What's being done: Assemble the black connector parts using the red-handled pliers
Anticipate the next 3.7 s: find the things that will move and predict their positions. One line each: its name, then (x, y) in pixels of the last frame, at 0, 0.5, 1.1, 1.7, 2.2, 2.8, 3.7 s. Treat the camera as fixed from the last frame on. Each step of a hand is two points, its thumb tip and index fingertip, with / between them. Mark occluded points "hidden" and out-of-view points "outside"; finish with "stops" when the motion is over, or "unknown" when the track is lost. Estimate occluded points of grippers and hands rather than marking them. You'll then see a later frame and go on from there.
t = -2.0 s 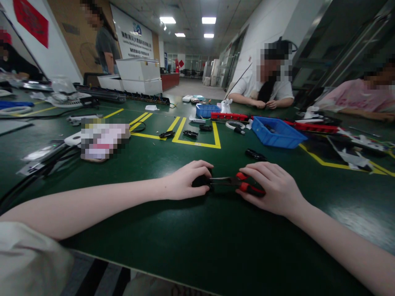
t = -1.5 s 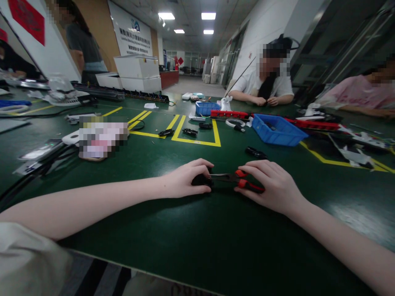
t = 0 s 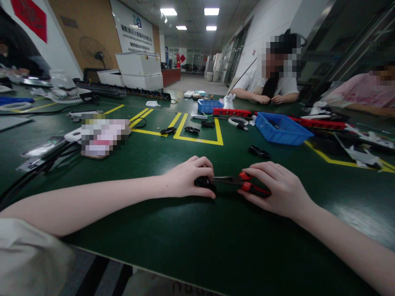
left hand: (215, 199)/(211, 184) (214, 199)/(211, 184) (214, 193)/(210, 182) (214, 195)/(211, 183) (214, 193)/(211, 182) (212, 190)/(214, 180) (214, 189)/(215, 179)

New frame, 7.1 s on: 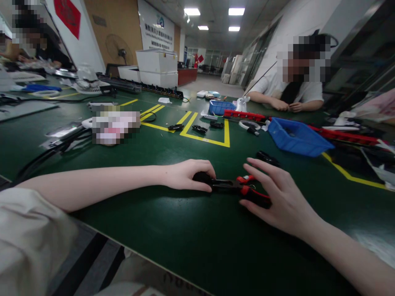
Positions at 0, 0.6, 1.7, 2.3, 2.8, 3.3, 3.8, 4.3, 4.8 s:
right hand: (243, 196)/(241, 169) (242, 194)/(245, 183) (242, 195)/(246, 187) (242, 192)/(246, 183) (240, 194)/(245, 185) (239, 194)/(247, 184) (239, 193)/(245, 183) (242, 193)/(247, 185) (241, 199)/(239, 177)

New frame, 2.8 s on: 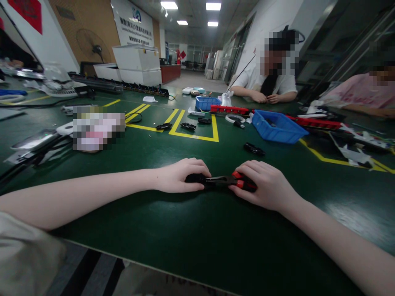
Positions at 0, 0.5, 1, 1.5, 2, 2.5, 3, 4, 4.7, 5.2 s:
left hand: (204, 188)/(210, 182) (203, 187)/(210, 183) (202, 181)/(211, 179) (205, 182)/(211, 181) (205, 178)/(211, 177) (206, 180)/(209, 174) (207, 181)/(210, 176) (206, 184)/(210, 175) (205, 188)/(209, 178) (208, 189)/(209, 180)
right hand: (232, 185)/(236, 176) (231, 185)/(238, 175) (231, 184)/(236, 175) (234, 184)/(238, 176) (233, 190)/(230, 169) (238, 187)/(239, 173) (243, 186)/(241, 174) stops

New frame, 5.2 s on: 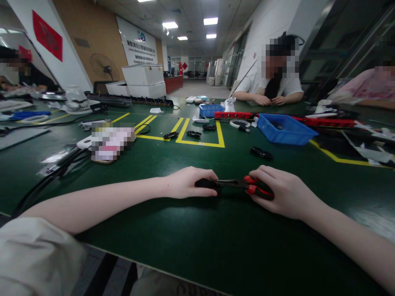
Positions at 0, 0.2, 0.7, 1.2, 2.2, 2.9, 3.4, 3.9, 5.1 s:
right hand: (251, 191)/(249, 178) (251, 190)/(249, 177) (251, 190)/(248, 177) (252, 189)/(249, 176) (253, 189)/(248, 176) (252, 188)/(249, 175) (253, 188)/(250, 177) (252, 187)/(249, 174) (252, 181)/(250, 169)

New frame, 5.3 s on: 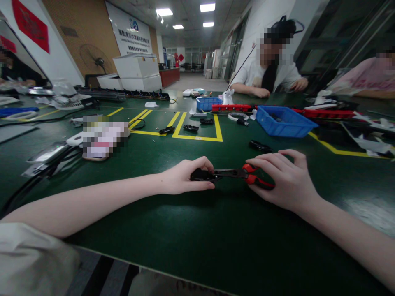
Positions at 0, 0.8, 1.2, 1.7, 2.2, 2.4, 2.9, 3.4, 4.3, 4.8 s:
left hand: (215, 188)/(212, 175) (214, 190)/(212, 174) (212, 186)/(210, 170) (212, 185)/(211, 170) (213, 186)/(209, 176) (213, 185)/(209, 175) (212, 188)/(210, 175) (208, 186)/(214, 180) (205, 180)/(216, 176) (206, 179)/(213, 180)
right hand: (251, 176)/(248, 163) (250, 180)/(246, 169) (247, 183)/(245, 173) (246, 183)/(245, 172) (249, 179)/(246, 167) (249, 178)/(247, 166) (250, 179)/(248, 169) (250, 182)/(246, 173) (244, 190)/(244, 176) (245, 186)/(245, 171)

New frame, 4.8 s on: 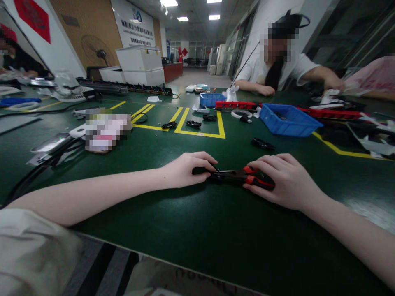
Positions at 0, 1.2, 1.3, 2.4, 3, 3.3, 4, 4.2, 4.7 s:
left hand: (208, 175)/(215, 175) (212, 182)/(209, 175) (212, 181)/(213, 172) (212, 179)/(218, 171) (213, 184)/(214, 174) stops
right hand: (247, 183)/(247, 168) (248, 178)/(250, 161) (248, 178)/(249, 162) (249, 177)/(249, 160) (245, 181)/(247, 166) stops

